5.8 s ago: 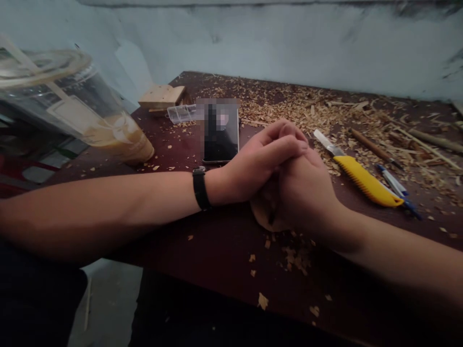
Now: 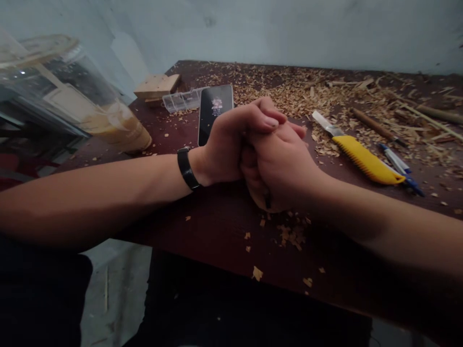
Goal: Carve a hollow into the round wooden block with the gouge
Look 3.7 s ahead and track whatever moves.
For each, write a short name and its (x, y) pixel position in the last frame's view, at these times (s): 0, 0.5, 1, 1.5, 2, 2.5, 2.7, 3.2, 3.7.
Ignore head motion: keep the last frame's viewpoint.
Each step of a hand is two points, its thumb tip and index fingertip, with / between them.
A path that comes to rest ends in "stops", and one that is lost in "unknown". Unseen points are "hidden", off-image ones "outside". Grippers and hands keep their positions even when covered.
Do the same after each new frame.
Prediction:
wooden-handled gouge: (266, 188) (271, 186) (277, 183) (302, 187) (308, 198) (313, 209) (312, 210) (311, 213) hidden
left hand: (273, 118)/(276, 124) (276, 79)/(301, 104) (290, 81)/(293, 126) (291, 176)/(302, 175) (304, 188)/(302, 190) (304, 190)/(302, 190) (306, 194)/(307, 191) (309, 192)/(305, 190) (311, 191)/(305, 192)

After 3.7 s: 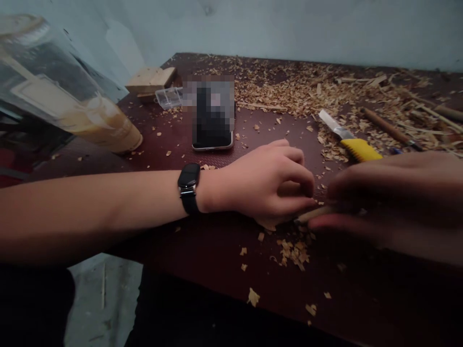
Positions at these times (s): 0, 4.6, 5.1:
left hand: (316, 203)/(308, 202) (330, 141)/(323, 135) (311, 167)/(317, 162)

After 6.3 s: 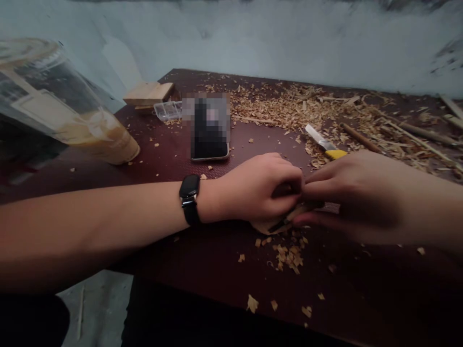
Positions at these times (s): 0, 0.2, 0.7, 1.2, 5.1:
wooden-handled gouge: (297, 213) (296, 213) (296, 211) (307, 191) (273, 204)
left hand: (300, 198)/(294, 202) (297, 193)/(293, 201) (296, 197)/(283, 200) (291, 175)/(295, 170) unknown
right hand: (296, 213)/(309, 217) (298, 212)/(312, 217) (298, 209)/(312, 214) (300, 160)/(311, 152) (244, 71)/(271, 155)

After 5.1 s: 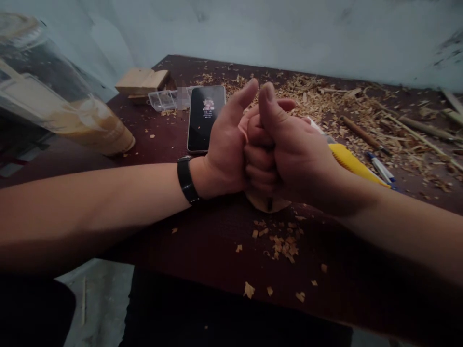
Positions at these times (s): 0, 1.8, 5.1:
wooden-handled gouge: (271, 196) hidden (268, 180)
right hand: (242, 54)/(269, 147) (250, 108)/(259, 144) unknown

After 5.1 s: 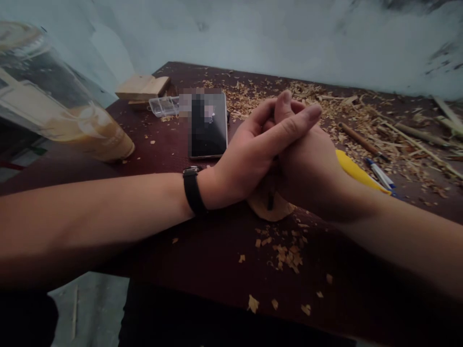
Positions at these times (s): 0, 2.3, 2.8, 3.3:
left hand: (319, 103)/(311, 115) (319, 61)/(286, 123) (306, 98)/(297, 121) (306, 101)/(285, 131)

